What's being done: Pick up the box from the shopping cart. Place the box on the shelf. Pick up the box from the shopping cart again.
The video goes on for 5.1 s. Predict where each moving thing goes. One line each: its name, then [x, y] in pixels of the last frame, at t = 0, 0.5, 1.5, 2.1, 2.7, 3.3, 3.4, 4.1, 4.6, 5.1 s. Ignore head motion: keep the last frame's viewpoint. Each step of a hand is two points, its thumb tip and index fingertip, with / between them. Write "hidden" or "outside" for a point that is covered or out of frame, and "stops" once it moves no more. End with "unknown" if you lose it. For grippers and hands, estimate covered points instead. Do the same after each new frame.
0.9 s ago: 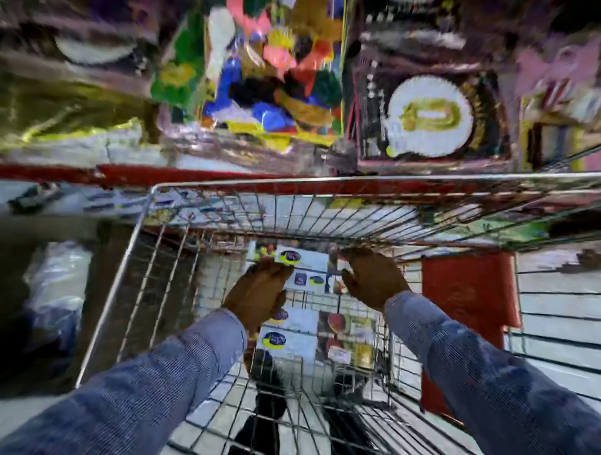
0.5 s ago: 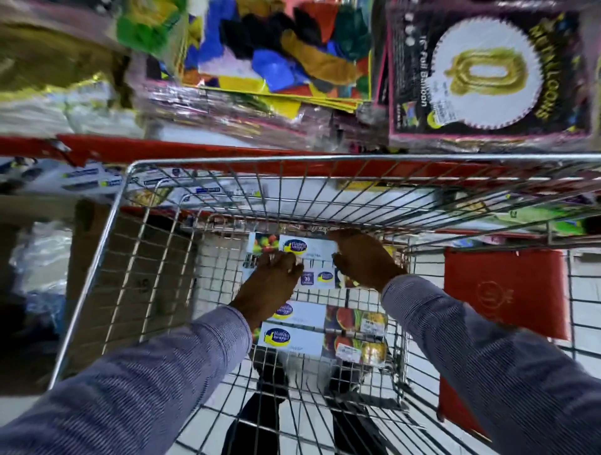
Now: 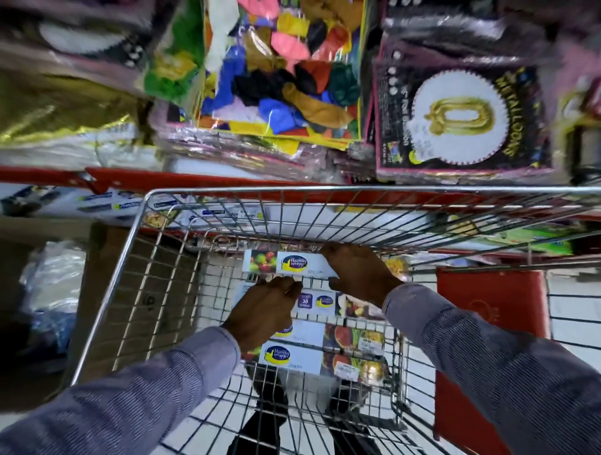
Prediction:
light blue food wrap box: [324, 265] [409, 47] hidden hidden hidden hidden hidden hidden hidden hidden
light blue food wrap box: [316, 303] [402, 285] hidden hidden hidden hidden hidden hidden hidden hidden
light blue food wrap box: [319, 335] [319, 335] [319, 335] [319, 335] [319, 335] [319, 335] [319, 335] [319, 335] [319, 335] [309, 325]
left hand: [285, 315]/[295, 277] [256, 407]/[345, 194] unknown
right hand: [334, 277]/[325, 246] [489, 127]/outside unknown

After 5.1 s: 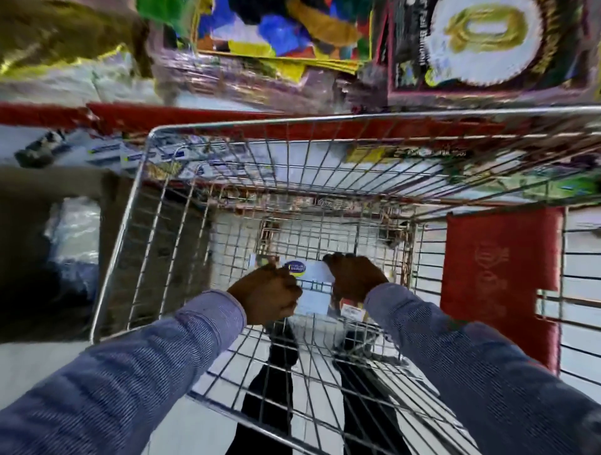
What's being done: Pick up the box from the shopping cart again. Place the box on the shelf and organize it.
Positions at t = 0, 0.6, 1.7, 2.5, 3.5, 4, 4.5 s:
light blue food wrap box: [317, 271] [336, 220] hidden hidden hidden hidden hidden
left hand: [284, 310]/[280, 304] [300, 294]/[316, 272] unknown
right hand: [337, 290]/[329, 261] [357, 246]/[359, 205] unknown

